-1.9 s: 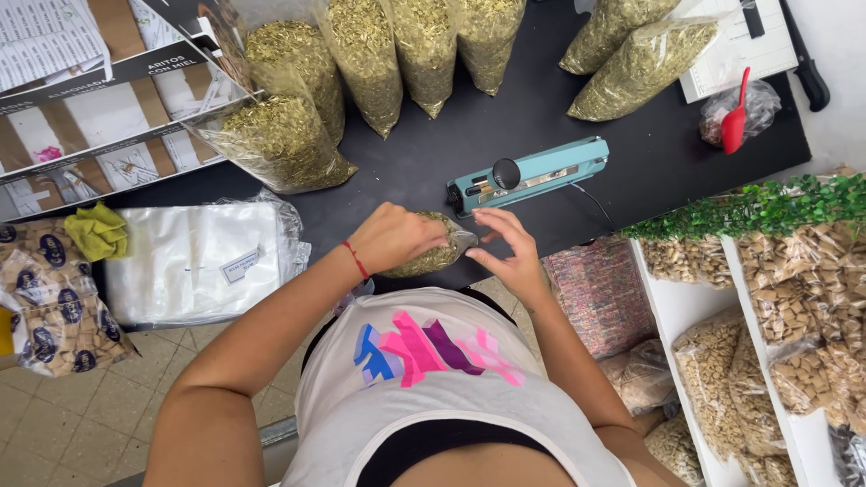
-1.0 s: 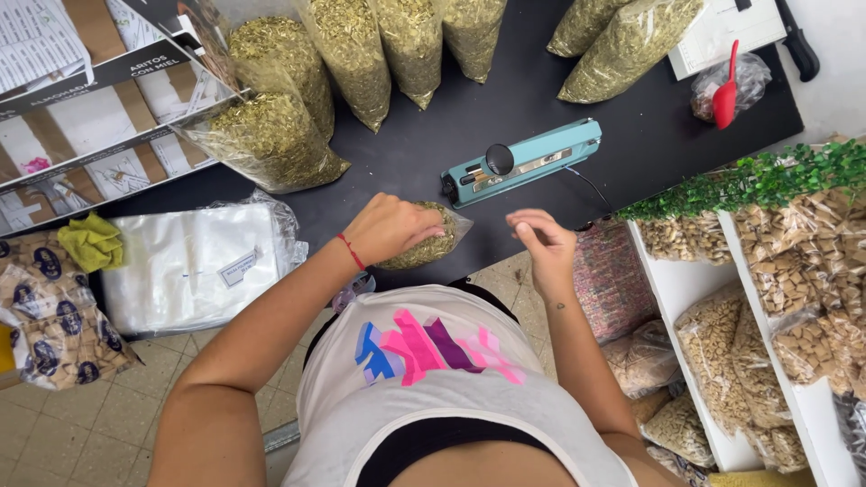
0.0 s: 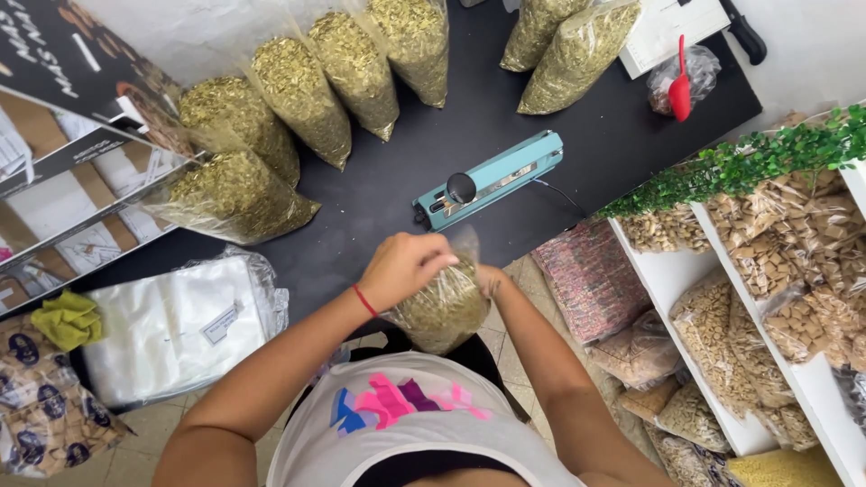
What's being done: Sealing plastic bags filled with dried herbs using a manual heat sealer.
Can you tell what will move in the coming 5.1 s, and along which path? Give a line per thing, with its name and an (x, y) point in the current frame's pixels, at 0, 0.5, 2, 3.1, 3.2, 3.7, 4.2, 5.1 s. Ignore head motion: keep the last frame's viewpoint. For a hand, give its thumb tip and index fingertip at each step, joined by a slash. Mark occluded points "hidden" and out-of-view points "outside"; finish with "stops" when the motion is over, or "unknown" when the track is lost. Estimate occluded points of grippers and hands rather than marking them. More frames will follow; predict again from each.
clear plastic bag of dried herbs: (440, 300) (449, 268) (514, 228) (525, 231) stops
left hand: (452, 261)/(449, 261) (450, 211)/(449, 213) (503, 174)/(505, 168) (515, 169)/(516, 161) (516, 169)/(517, 160) (525, 154)/(519, 157) (534, 153)/(534, 152) (537, 147)/(535, 148)
right hand: (444, 265)/(435, 258) (471, 217)/(464, 223) (527, 219)/(536, 201) (563, 263)/(542, 260) (562, 264)/(541, 261) (556, 267)/(542, 266) (562, 252)/(547, 255) (560, 255)/(545, 257)

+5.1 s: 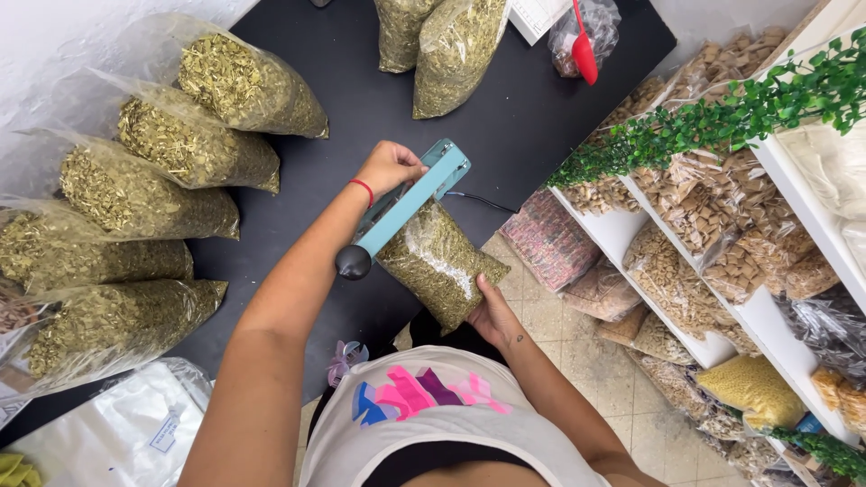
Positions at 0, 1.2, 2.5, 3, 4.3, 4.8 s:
left hand: (425, 171)/(424, 171) (352, 246)/(351, 238) (420, 173)/(417, 175) (416, 168)/(415, 161) (377, 211)/(377, 183) (354, 250)/(341, 236)

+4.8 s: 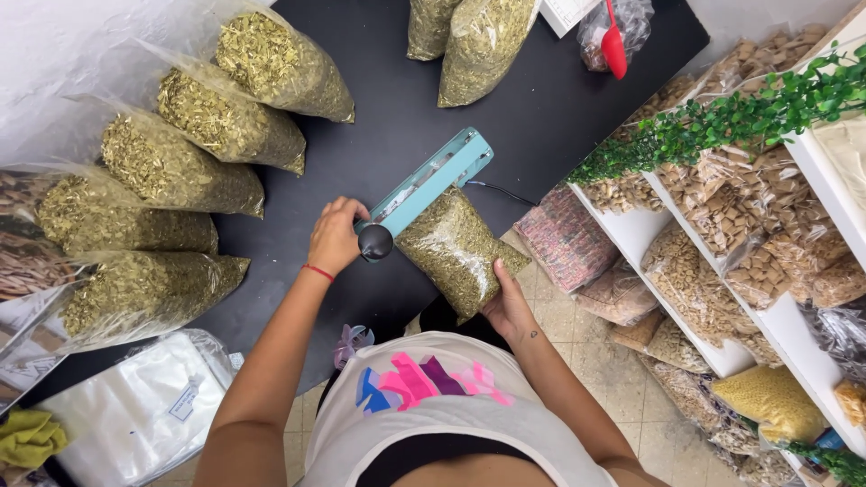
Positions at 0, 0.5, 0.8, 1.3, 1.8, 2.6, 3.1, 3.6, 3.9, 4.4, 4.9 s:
left hand: (377, 235)/(365, 220) (373, 235)/(368, 231) (372, 233)/(371, 227) (408, 198)/(407, 194) (419, 199)/(413, 192) (444, 169)/(439, 167) (451, 167)/(451, 162) (445, 163)/(436, 168) (413, 195)/(402, 193) (396, 210)/(390, 186) (408, 199)/(396, 187)

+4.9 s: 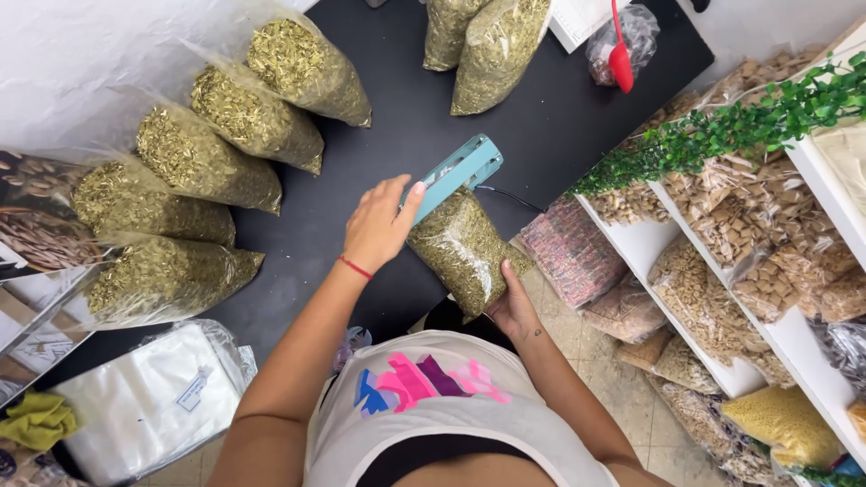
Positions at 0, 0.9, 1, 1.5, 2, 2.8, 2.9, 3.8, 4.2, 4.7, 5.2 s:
left hand: (421, 186)/(409, 178) (403, 199)/(390, 203) (403, 201)/(391, 204) (395, 203)/(392, 209) (399, 204)/(394, 205) (395, 205)/(391, 205) (394, 205)/(392, 204) (394, 206)/(392, 208) (394, 205)/(392, 207) (398, 206)/(387, 190) (412, 200)/(405, 187)

